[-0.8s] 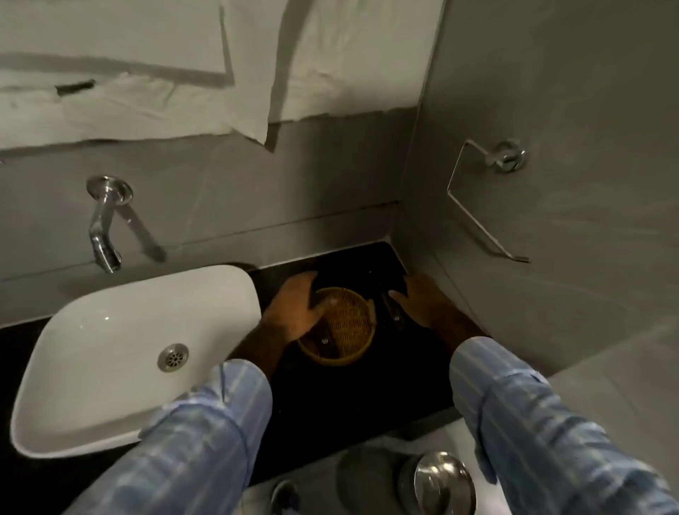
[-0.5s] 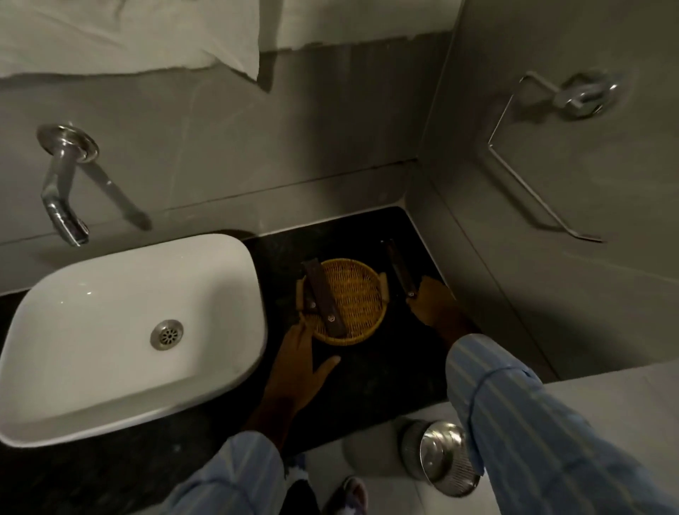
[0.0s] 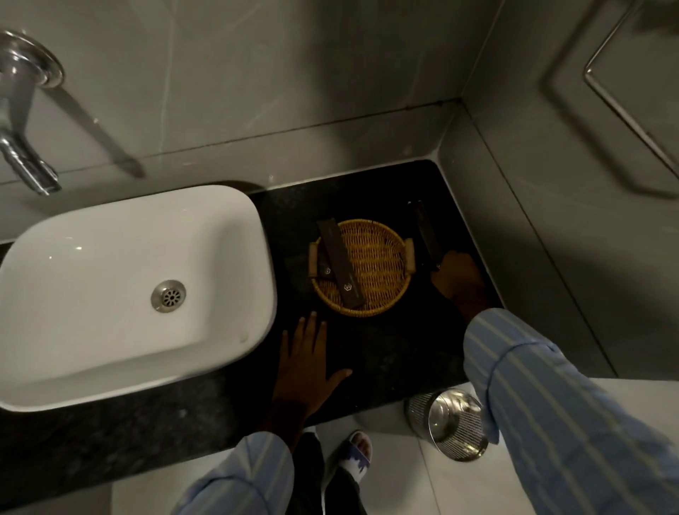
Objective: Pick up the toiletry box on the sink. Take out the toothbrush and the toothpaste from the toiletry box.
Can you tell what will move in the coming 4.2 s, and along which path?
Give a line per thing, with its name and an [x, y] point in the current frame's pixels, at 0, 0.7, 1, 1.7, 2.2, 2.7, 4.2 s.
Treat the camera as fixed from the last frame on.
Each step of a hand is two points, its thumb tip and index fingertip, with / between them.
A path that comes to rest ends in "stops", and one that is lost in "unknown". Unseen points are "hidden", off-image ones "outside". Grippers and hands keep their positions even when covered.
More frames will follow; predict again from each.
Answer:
long dark brown toiletry box: [426, 235] [443, 180] [472, 95] outside outside outside hidden
left hand: [350, 368]/[321, 322] [383, 271]/[345, 207] [420, 18]/[375, 25] outside outside outside outside
right hand: [436, 274]/[446, 269] [469, 237]/[481, 231] [512, 181]/[529, 162] outside [648, 12]/[605, 88] outside unknown

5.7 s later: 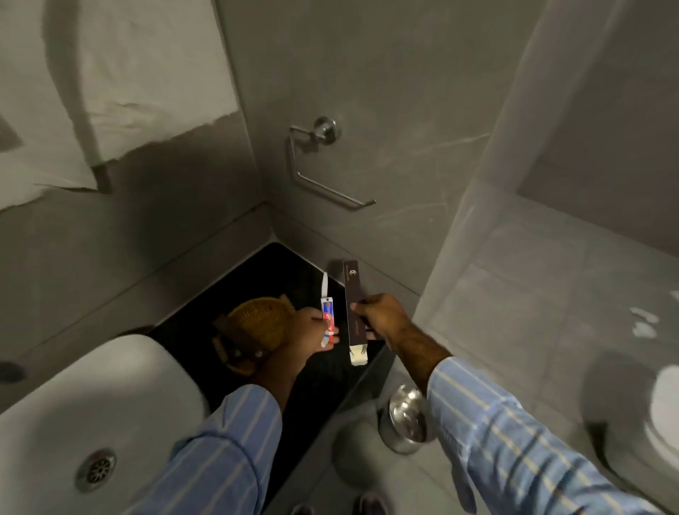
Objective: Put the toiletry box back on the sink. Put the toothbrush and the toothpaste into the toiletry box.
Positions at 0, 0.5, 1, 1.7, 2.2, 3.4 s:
long dark brown toiletry box: [354, 308] [416, 381] [436, 412] hidden hidden hidden
white toothbrush: [324, 297] [400, 358] [411, 378] [411, 360] [361, 313] [270, 298]
small red and blue toothpaste tube: [328, 317] [400, 378] [409, 399] [401, 373] [364, 321] [254, 311]
left hand: [329, 326]/[331, 325] [398, 383]/[396, 380] [407, 401]/[412, 399] [397, 374]/[397, 374] [355, 315]/[354, 314] [253, 304]/[247, 300]
right hand: [355, 308]/[354, 311] [415, 377]/[413, 380] [441, 403]/[436, 413] [427, 351]/[428, 352] [372, 319]/[367, 316] [268, 295]/[276, 296]

